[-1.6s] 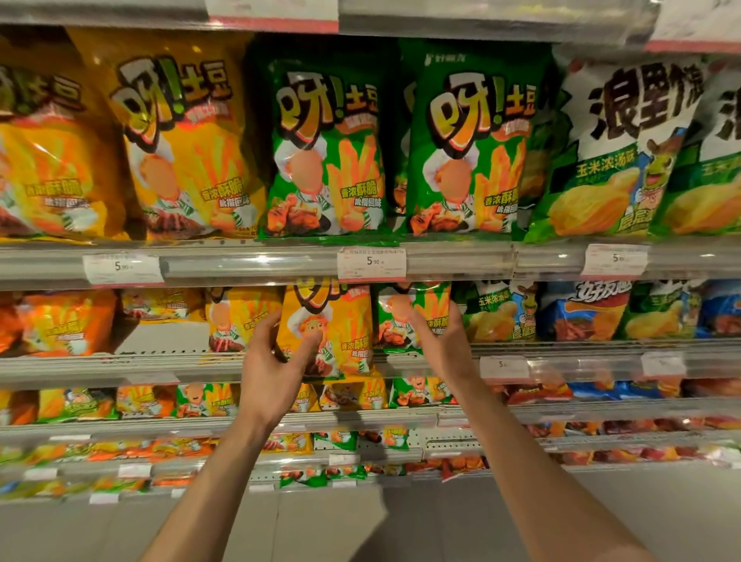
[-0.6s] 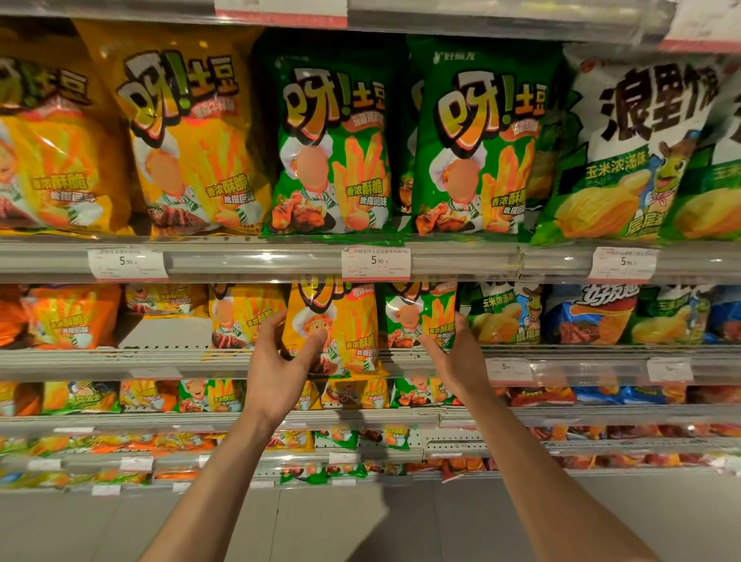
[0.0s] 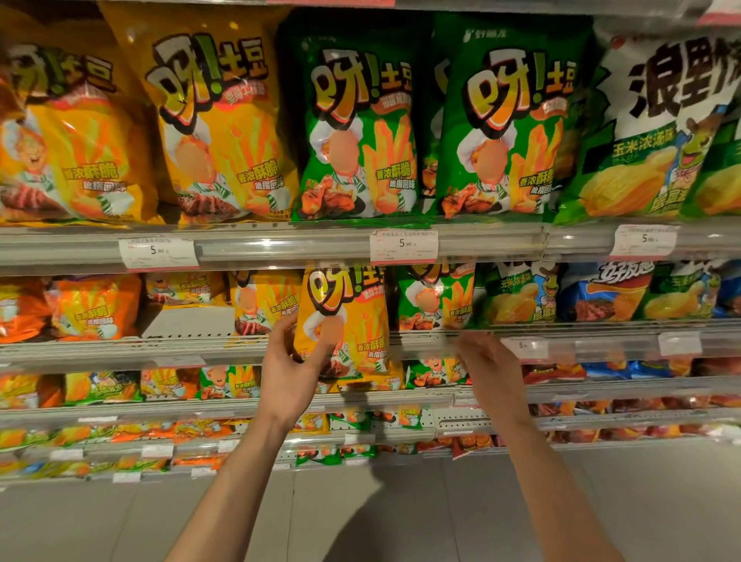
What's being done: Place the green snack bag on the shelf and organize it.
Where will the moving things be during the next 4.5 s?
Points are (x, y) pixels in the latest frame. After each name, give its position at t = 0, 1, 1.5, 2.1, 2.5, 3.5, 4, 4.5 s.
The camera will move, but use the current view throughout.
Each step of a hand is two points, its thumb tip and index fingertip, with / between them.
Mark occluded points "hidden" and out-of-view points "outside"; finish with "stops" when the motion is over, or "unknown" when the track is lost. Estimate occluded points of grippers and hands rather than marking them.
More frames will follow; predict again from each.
yellow potato stick bag: (345, 321) (168, 313) (171, 300) (187, 302) (186, 302) (180, 304) stops
left hand: (335, 332)/(302, 312) (141, 319)/(126, 303) (152, 302)/(130, 283) (165, 300)/(158, 288) (166, 312)/(150, 288) (140, 384)/(145, 367) (310, 380)/(315, 368) (450, 342)/(453, 332)
right hand: (456, 343)/(454, 338) (277, 391)/(273, 396) (270, 393)/(265, 401) (285, 401)/(279, 407) (290, 404)/(283, 413) (337, 406)/(330, 405) (500, 402)/(493, 402) (641, 399)/(632, 399)

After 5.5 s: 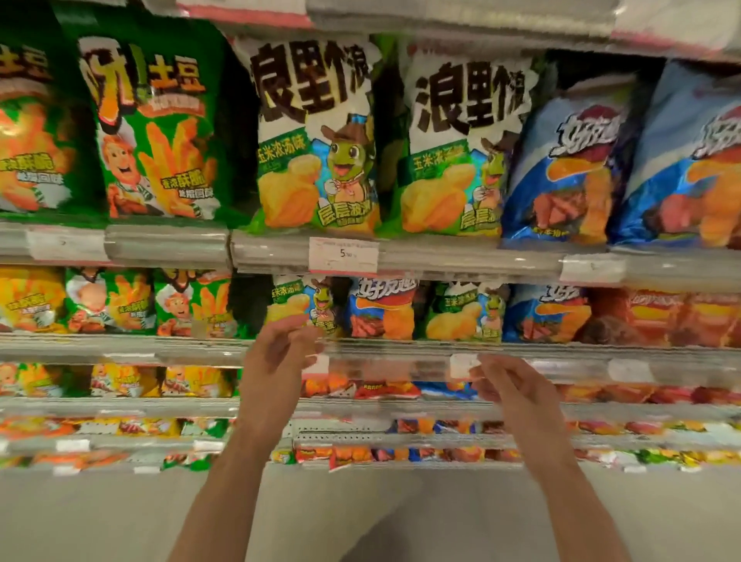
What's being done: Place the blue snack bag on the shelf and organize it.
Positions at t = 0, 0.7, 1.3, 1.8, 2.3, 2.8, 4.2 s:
left hand: (308, 335)/(310, 323) (346, 323)/(341, 309) (372, 303)/(357, 300) (365, 299)/(356, 303) (301, 316)/(257, 294) (317, 308)/(280, 296) (305, 293)/(273, 281)
right hand: (485, 363)/(476, 364) (429, 327)/(423, 323) (401, 299)/(405, 306) (401, 309)/(404, 304) (403, 306)/(408, 325) (405, 310)/(409, 324) (405, 308)/(404, 319)

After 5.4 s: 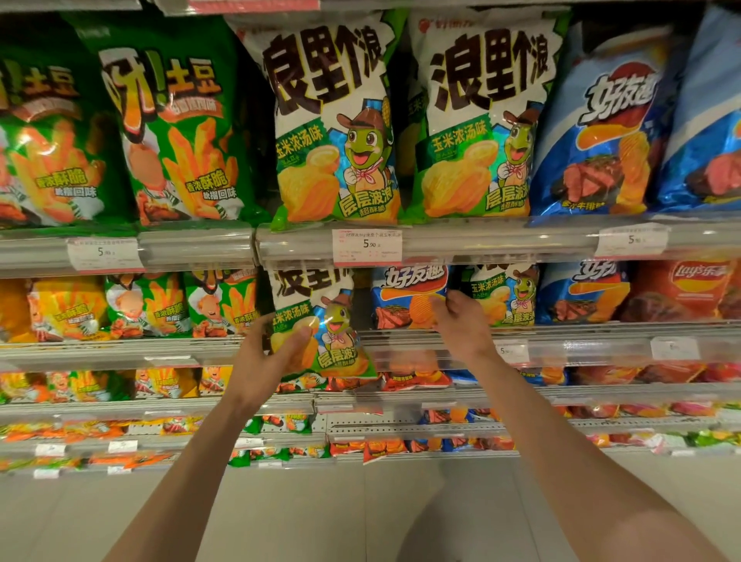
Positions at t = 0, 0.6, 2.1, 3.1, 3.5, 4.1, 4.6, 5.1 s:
blue steak chip bag: (410, 295) (410, 295) (398, 316) (559, 338) (547, 339) (502, 339) (497, 330) (500, 294)
green and white corn chip bag: (318, 323) (325, 314) (326, 300) stops
green and white corn chip bag: (500, 294) (500, 294) (500, 294) (491, 288) (460, 294) (409, 295) stops
left hand: (304, 328)/(289, 314) (317, 324)/(302, 309) (385, 306)/(367, 288) (501, 296)/(467, 279) (459, 296)/(425, 274) (402, 306)/(363, 283) (483, 344)/(463, 317) (496, 293)/(470, 274)
right hand: (433, 296)/(435, 313) (436, 306)/(434, 302) (422, 325)/(428, 337) (571, 342)/(568, 326) (558, 345)/(558, 328) (512, 342)/(513, 327) (514, 318)/(514, 312) (524, 303)/(524, 320)

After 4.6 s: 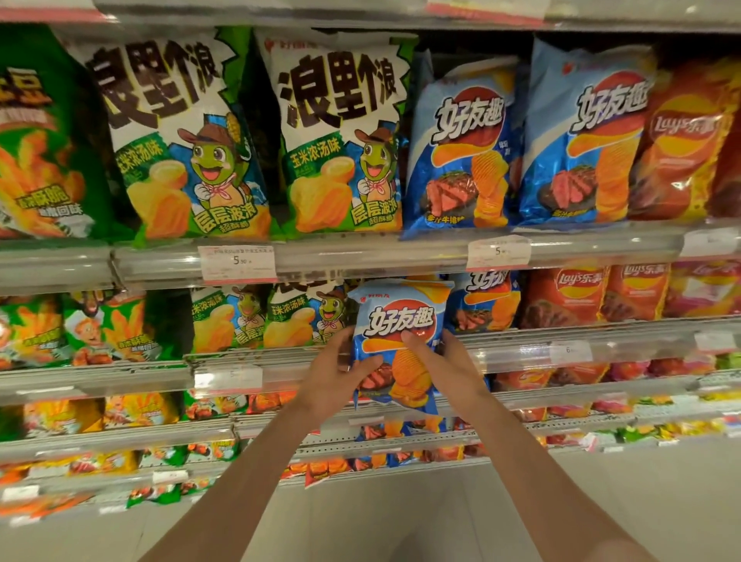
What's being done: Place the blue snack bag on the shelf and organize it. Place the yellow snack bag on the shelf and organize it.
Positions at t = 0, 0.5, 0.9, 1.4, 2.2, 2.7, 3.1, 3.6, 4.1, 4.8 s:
blue steak chip bag: (397, 342) (401, 306) (403, 298) (403, 303) stops
green and white corn chip bag: (304, 312) (304, 312) (304, 312) (304, 312) (324, 309) stops
left hand: (379, 357)/(364, 331) (389, 306)/(369, 287) (396, 304)/(370, 278) (379, 330)/(370, 304) (312, 322)/(278, 297) (323, 326)/(302, 283) (323, 336)/(300, 285) (298, 349)/(285, 305) (199, 389)/(199, 370) (38, 439)/(44, 430)
right hand: (404, 330)/(413, 324) (419, 315)/(422, 331) (425, 305)/(428, 316) (423, 321)/(420, 327) (403, 319)/(422, 317) (386, 328)/(411, 287) (391, 334)/(412, 291) (406, 350)/(416, 325) (345, 408)/(342, 403) (232, 418)/(225, 414)

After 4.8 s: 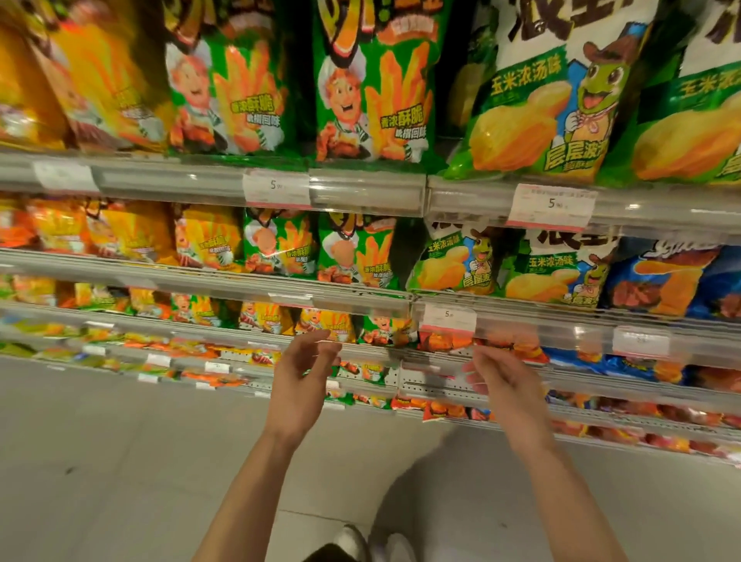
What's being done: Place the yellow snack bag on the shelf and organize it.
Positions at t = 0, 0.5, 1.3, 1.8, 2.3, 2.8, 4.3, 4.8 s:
yellow potato stick bag: (324, 323) (324, 323) (324, 323) (324, 323) (324, 323) (327, 315) (281, 358) (192, 355)
left hand: (338, 341)/(334, 334) (252, 332)/(258, 328) (168, 347)/(172, 340) (245, 337)/(249, 333) (297, 333)/(296, 315) (306, 323)/(302, 304) (246, 368)/(253, 349) (164, 373)/(170, 351)
right hand: (478, 359)/(471, 353) (400, 340)/(391, 344) (307, 360)/(299, 359) (326, 352)/(321, 354) (344, 340)/(349, 335) (337, 318)/(347, 310) (278, 377)/(286, 372) (183, 377)/(202, 365)

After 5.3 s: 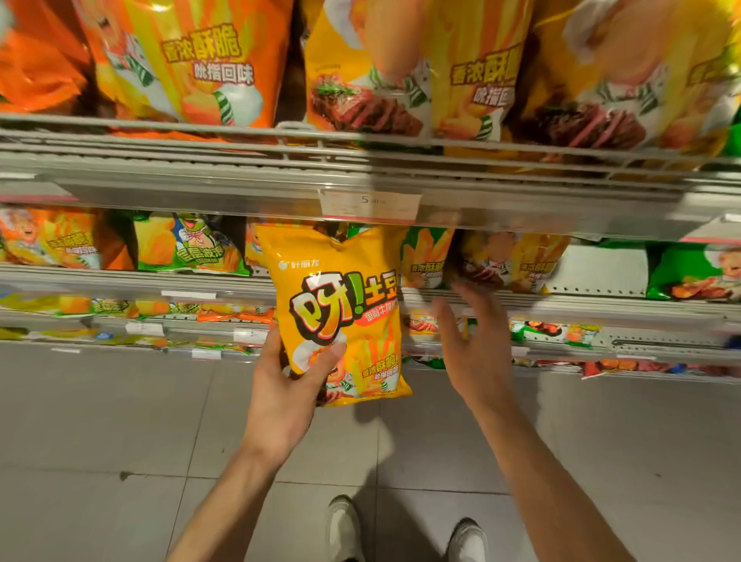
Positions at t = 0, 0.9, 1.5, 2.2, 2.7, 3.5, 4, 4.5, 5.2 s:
yellow potato stick bag: (339, 313) (300, 301) (341, 302) (405, 266) (408, 249) (405, 254) stops
green potato stick bag: (423, 255) (415, 250) (488, 309) (511, 311) (506, 307) (534, 312) (644, 302) (654, 272) (629, 268)
left hand: (339, 350)/(319, 325) (297, 330)/(278, 309) (325, 308)/(311, 289) (401, 279)/(376, 248) (410, 246)/(379, 230) (506, 358)/(489, 325) (616, 328)/(580, 289) (637, 275)/(600, 257) (608, 294)/(590, 246)
right hand: (436, 302)/(448, 289) (434, 257)/(442, 243) (512, 357)/(511, 340) (530, 362)/(532, 347) (517, 355)/(523, 339) (547, 367)/(545, 347) (652, 332)/(655, 326) (686, 278)/(682, 260) (648, 299)/(654, 276)

